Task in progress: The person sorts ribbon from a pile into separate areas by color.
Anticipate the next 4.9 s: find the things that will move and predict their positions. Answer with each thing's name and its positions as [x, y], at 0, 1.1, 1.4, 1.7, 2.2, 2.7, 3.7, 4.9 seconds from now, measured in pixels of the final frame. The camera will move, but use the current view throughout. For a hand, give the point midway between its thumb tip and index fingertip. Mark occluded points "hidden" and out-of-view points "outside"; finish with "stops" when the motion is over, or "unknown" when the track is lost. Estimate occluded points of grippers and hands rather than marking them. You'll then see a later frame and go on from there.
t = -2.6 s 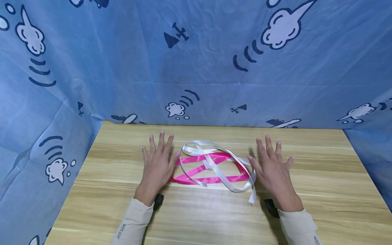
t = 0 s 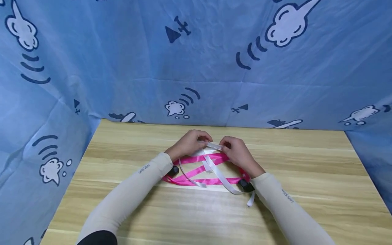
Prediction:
left hand: [216, 142] [211, 140] [207, 137] [206, 139] [197, 138] [187, 137] [170, 134] [154, 132]
right hand: [228, 147] [237, 142] [240, 141] [243, 140] [249, 139] [257, 139] [269, 138] [289, 137]

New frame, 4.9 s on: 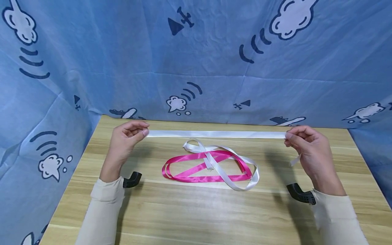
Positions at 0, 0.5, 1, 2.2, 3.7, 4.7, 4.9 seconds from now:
white satin ribbon: [217, 134] [217, 135] [217, 134] [216, 134] [217, 129] [216, 125] [216, 126]
left hand: [155, 128] [149, 128] [143, 126] [139, 125] [142, 122] [155, 119] [155, 120]
right hand: [292, 133] [301, 134] [308, 135] [315, 135] [312, 130] [294, 126] [291, 126]

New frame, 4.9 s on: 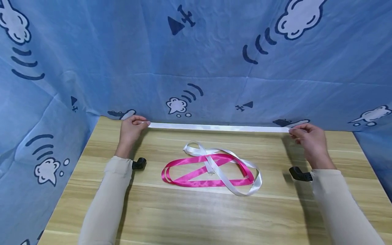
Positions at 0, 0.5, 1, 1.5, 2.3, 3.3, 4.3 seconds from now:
left hand: [155, 122] [157, 123] [158, 123] [157, 124] [148, 122] [163, 134] [190, 136]
right hand: [295, 129] [292, 130] [290, 131] [293, 132] [308, 131] [282, 134] [240, 131]

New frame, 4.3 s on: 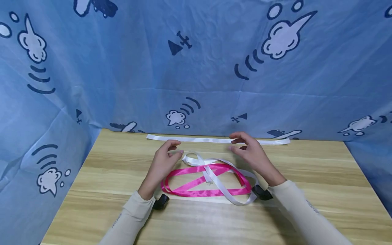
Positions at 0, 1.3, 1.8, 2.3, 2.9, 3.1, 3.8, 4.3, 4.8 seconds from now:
white satin ribbon: [186, 159] [186, 159] [189, 155] [189, 154] [189, 155] [190, 154] [195, 149] [201, 144] [205, 142]
left hand: [188, 147] [195, 151] [195, 153] [194, 155] [194, 154] [194, 154] [193, 151] [193, 148] [191, 145]
right hand: [236, 142] [201, 149] [197, 152] [198, 154] [199, 154] [200, 152] [210, 144] [223, 139] [233, 137]

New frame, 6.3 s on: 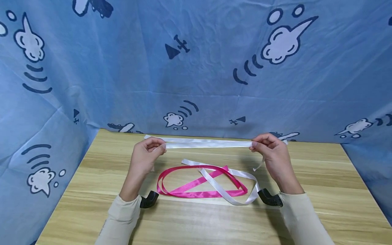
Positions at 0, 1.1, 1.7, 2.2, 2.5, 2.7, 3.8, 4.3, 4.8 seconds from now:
left hand: [172, 145] [155, 144] [149, 143] [144, 143] [143, 142] [143, 142] [146, 142] [149, 142] [153, 141]
right hand: [259, 141] [277, 143] [285, 145] [291, 146] [293, 145] [294, 145] [291, 145] [289, 145] [286, 145]

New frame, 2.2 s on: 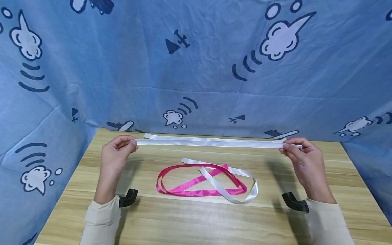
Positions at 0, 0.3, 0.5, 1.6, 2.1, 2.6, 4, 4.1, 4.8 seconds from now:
left hand: [143, 141] [142, 140] [142, 140] [145, 140] [148, 140] [153, 140] [158, 141] stops
right hand: [291, 143] [293, 142] [294, 143] [291, 142] [289, 142] [285, 143] [279, 148] stops

